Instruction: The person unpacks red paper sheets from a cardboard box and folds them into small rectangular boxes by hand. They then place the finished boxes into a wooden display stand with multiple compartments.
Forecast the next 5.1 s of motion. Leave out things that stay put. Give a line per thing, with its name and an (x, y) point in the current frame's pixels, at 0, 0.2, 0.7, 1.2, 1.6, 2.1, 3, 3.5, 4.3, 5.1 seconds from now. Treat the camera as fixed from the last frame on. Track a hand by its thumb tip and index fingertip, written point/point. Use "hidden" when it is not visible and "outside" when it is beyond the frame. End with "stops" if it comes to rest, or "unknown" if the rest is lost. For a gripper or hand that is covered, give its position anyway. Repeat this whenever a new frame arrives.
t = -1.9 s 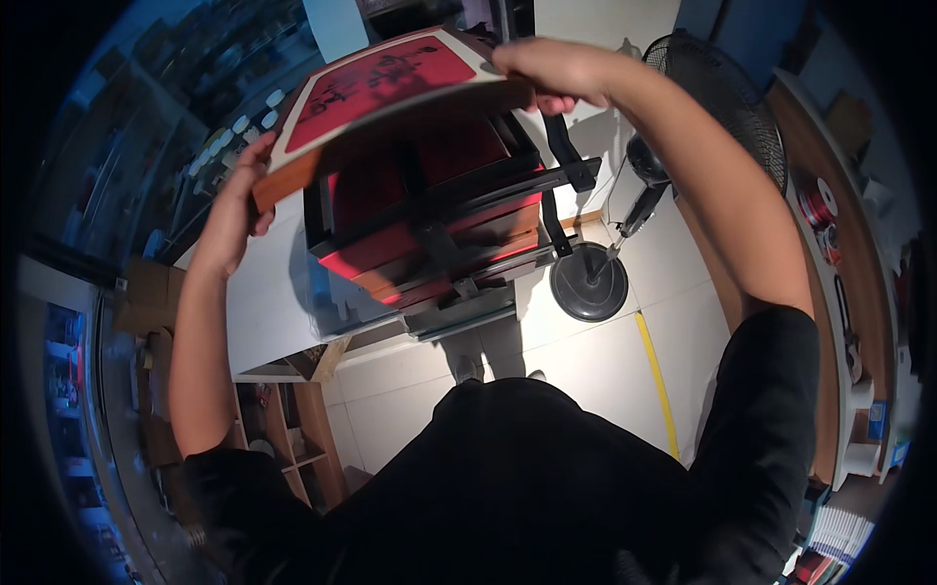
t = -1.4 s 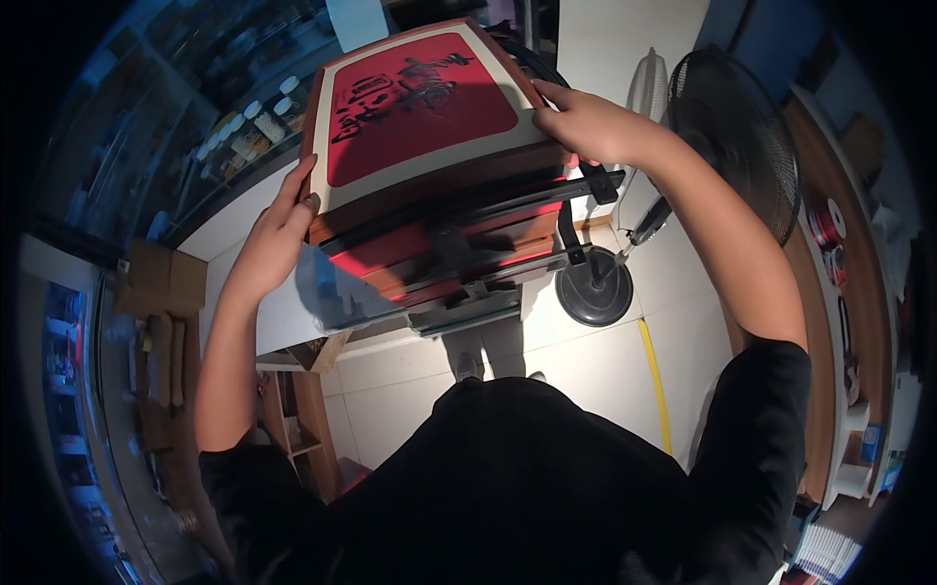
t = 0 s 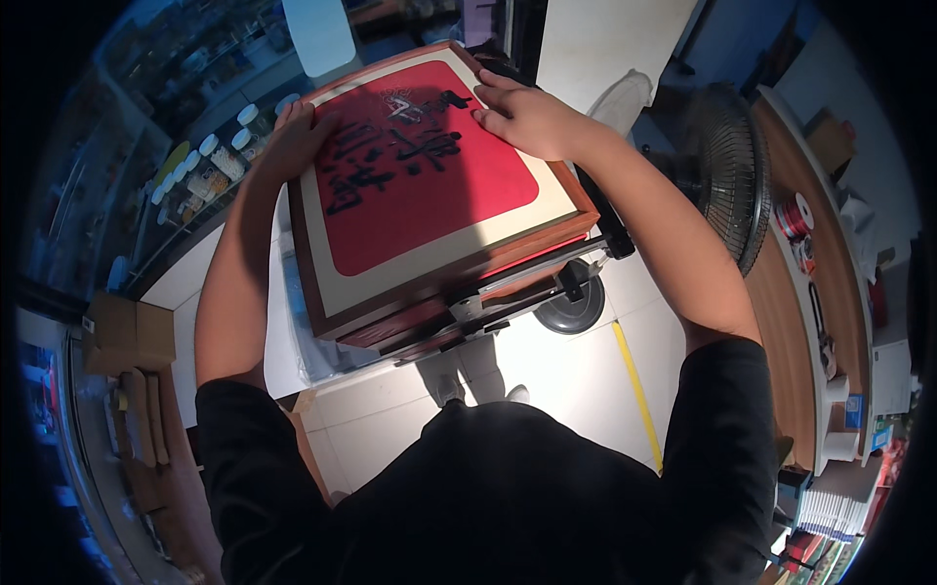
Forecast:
red calligraphy lid with wooden rim: (417, 164) (422, 167) (415, 163) (381, 156) (463, 103) (449, 124) (424, 161) (399, 167) (391, 134) (410, 160)
red and brown tiered gift box with black handle: (461, 285) (461, 285) (461, 285) (461, 285) (518, 284) (527, 259) (452, 278) (378, 310) (441, 253) (445, 298)
left hand: (339, 123)/(314, 113) (336, 119)/(316, 114) (371, 164)/(362, 123) (332, 177)/(338, 143) (411, 193)/(412, 144) (518, 196)/(518, 150) (304, 224)/(315, 190) (300, 224)/(330, 183) unknown
right hand: (480, 113)/(482, 93) (481, 117)/(479, 95) (479, 152)/(482, 106) (446, 195)/(454, 171) (491, 182)/(474, 182) (472, 139)/(484, 129) (579, 109)/(585, 123) (519, 61)/(534, 72) (508, 97)/(535, 95) (652, 173)/(667, 158)

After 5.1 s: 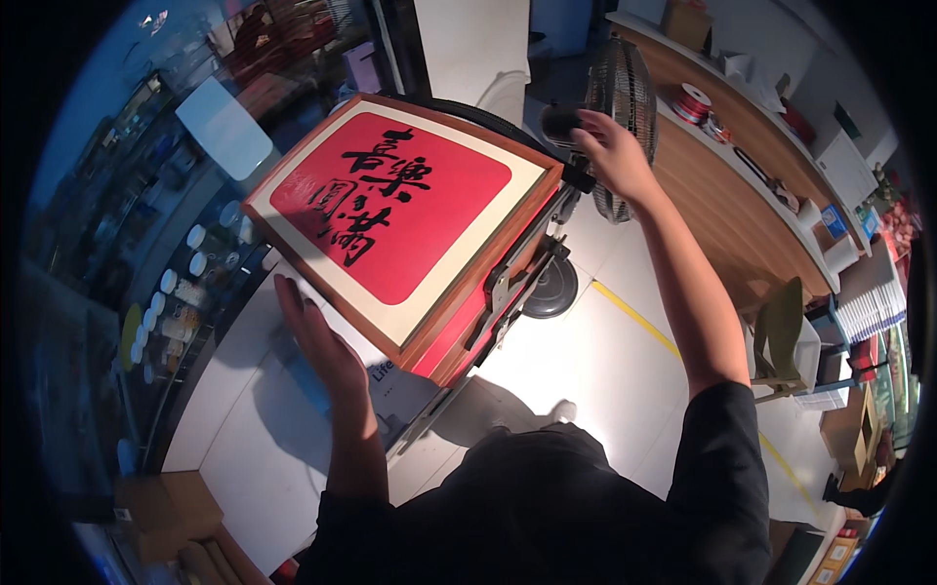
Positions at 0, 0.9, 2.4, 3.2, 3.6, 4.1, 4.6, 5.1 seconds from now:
left hand: (309, 310)/(279, 282) (711, 521)/(720, 515) (840, 456)/(839, 455) (862, 451)/(860, 451) (860, 435)/(857, 434) (867, 416)/(867, 408) (879, 404)/(878, 395) (872, 427)/(867, 419)
right hand: (577, 130)/(580, 114) (694, 508)/(694, 501) (810, 492)/(805, 494) (833, 498)/(830, 498) (860, 444)/(859, 444) (841, 442)/(840, 442) (838, 438)/(836, 440) (865, 440)/(860, 439)

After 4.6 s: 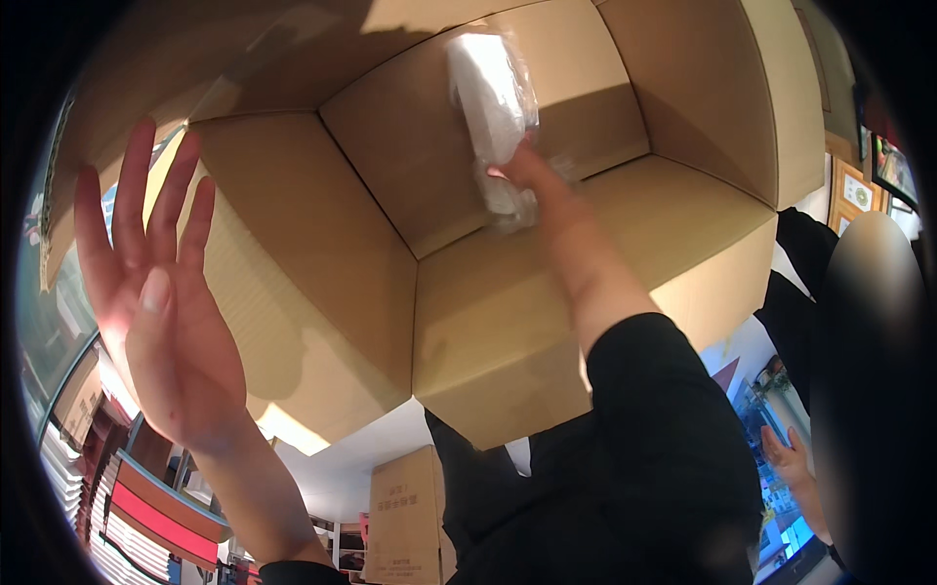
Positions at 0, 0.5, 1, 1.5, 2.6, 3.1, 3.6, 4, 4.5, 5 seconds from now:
clear plastic bag of white packets: (498, 124) (454, 428) (287, 496) (232, 380) hidden hidden hidden hidden hidden hidden
flat cardboard sheet: (461, 146) (461, 146) (461, 146) (461, 146) (461, 146) (504, 174) (518, 163) (596, 244) outside (188, 450)
large cardboard carton with flaps: (461, 219) (482, 223) (482, 223) (482, 223) (517, 252) (509, 258) (502, 262) (510, 270) (542, 269) (542, 269)
left hand: (137, 272)/(101, 154) (370, 477)/(312, 392) (290, 511)/(280, 489) (233, 434)/(240, 433) (265, 33)/(177, 24) unknown
right hand: (483, 166)/(510, 135) (479, 419)/(441, 387) (316, 500)/(298, 466) (498, 324)/(499, 294) (545, 217)/(552, 210) (546, 212)/(536, 218) (544, 206)/(534, 207) (704, 228)/(701, 217) outside/(536, 562) (335, 494)/(314, 466)

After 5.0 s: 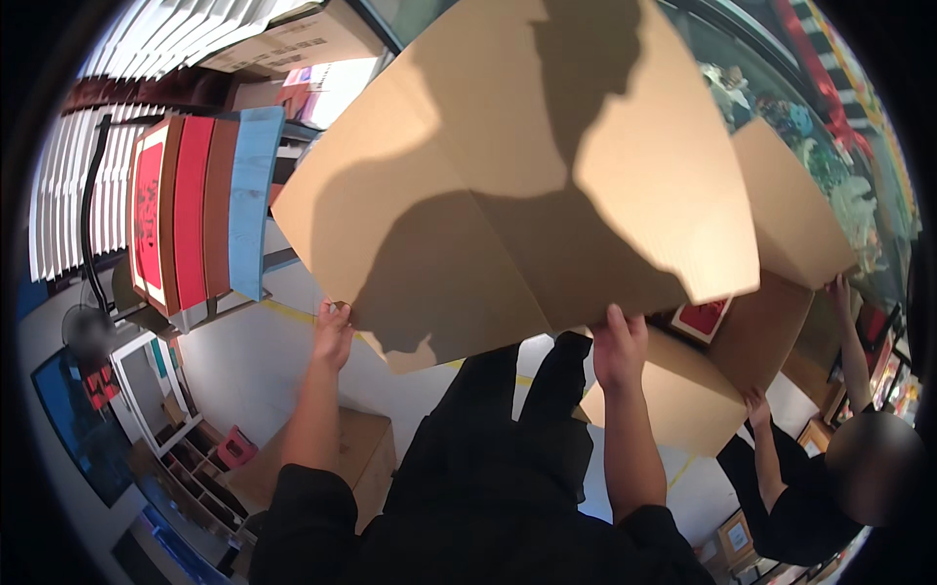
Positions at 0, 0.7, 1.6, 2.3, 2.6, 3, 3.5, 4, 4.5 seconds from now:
flat cardboard sheet: (520, 190) (387, 190) (406, 184) stops
red and brown tiered gift box with black handle: (708, 239) (708, 239) (708, 239) (646, 290) (660, 292) (649, 291) (645, 292) (682, 318) (705, 324)
red calligraphy lid with wooden rim: (655, 286) (655, 286) (655, 286) (655, 286) (655, 286) (653, 287) (650, 286) (687, 311) (727, 326)
left hand: (347, 305)/(339, 293) (353, 320)/(359, 318) (464, 296)/(456, 268) (633, 331)/(649, 326) (633, 333)/(648, 327) (632, 334)/(650, 330) (634, 335)/(655, 327) (653, 342)/(671, 309) (626, 273)/(621, 269)
right hand: (614, 310)/(617, 287) (453, 224)/(483, 200) (660, 387)/(656, 378) (665, 333)/(668, 338) (654, 338)/(652, 339) (667, 300)/(683, 300) (653, 289)/(648, 296) (698, 321)/(696, 332) (761, 365)/(759, 386)

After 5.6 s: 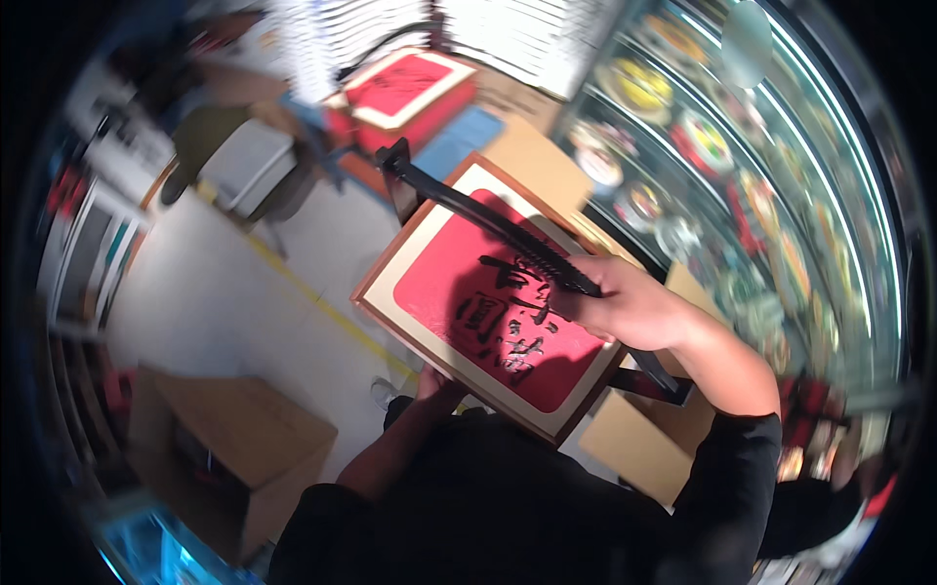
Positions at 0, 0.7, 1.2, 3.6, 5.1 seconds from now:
red and brown tiered gift box with black handle: (483, 314) (182, 270) (111, 234) hidden (49, 187)
red calligraphy lid with wooden rim: (490, 300) (182, 254) (108, 231) hidden hidden
left hand: (460, 367)/(464, 352) (198, 319)/(217, 296) (126, 290)/(134, 274) unknown
right hand: (556, 308)/(564, 312) (120, 222)/(130, 221) (60, 214)/(64, 206) unknown

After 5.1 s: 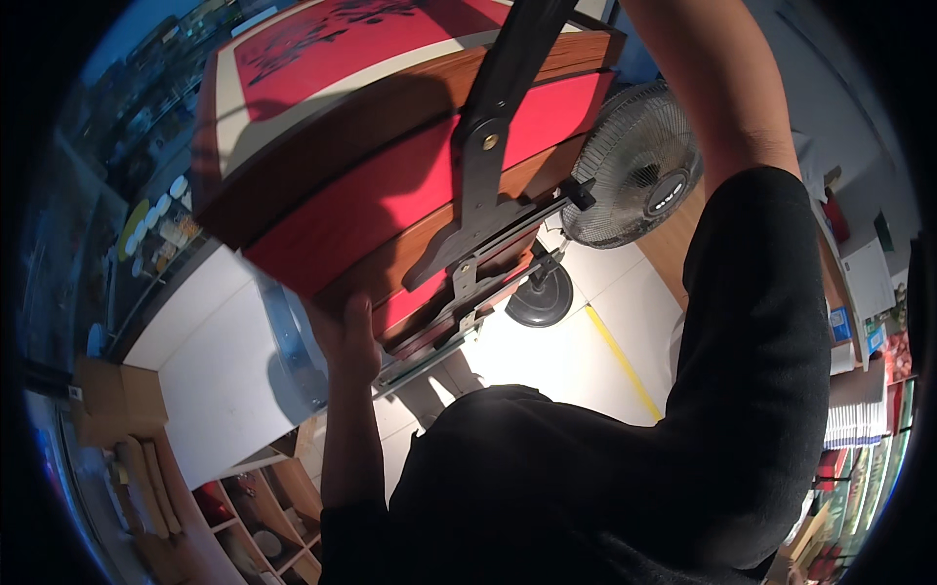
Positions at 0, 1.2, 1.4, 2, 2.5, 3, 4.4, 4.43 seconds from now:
red and brown tiered gift box with black handle: (425, 190) (407, 200) (412, 195) (414, 198) (411, 175) stops
red calligraphy lid with wooden rim: (366, 41) (338, 37) (347, 31) (352, 42) (367, 33) outside (218, 344) (224, 346)
left hand: (354, 292)/(310, 252) (332, 316)/(293, 283) (339, 309)/(290, 263) (330, 332)/(277, 287) (174, 134)/(197, 115) (138, 100)/(157, 85) (199, 366)/(211, 347) (212, 367)/(222, 347)

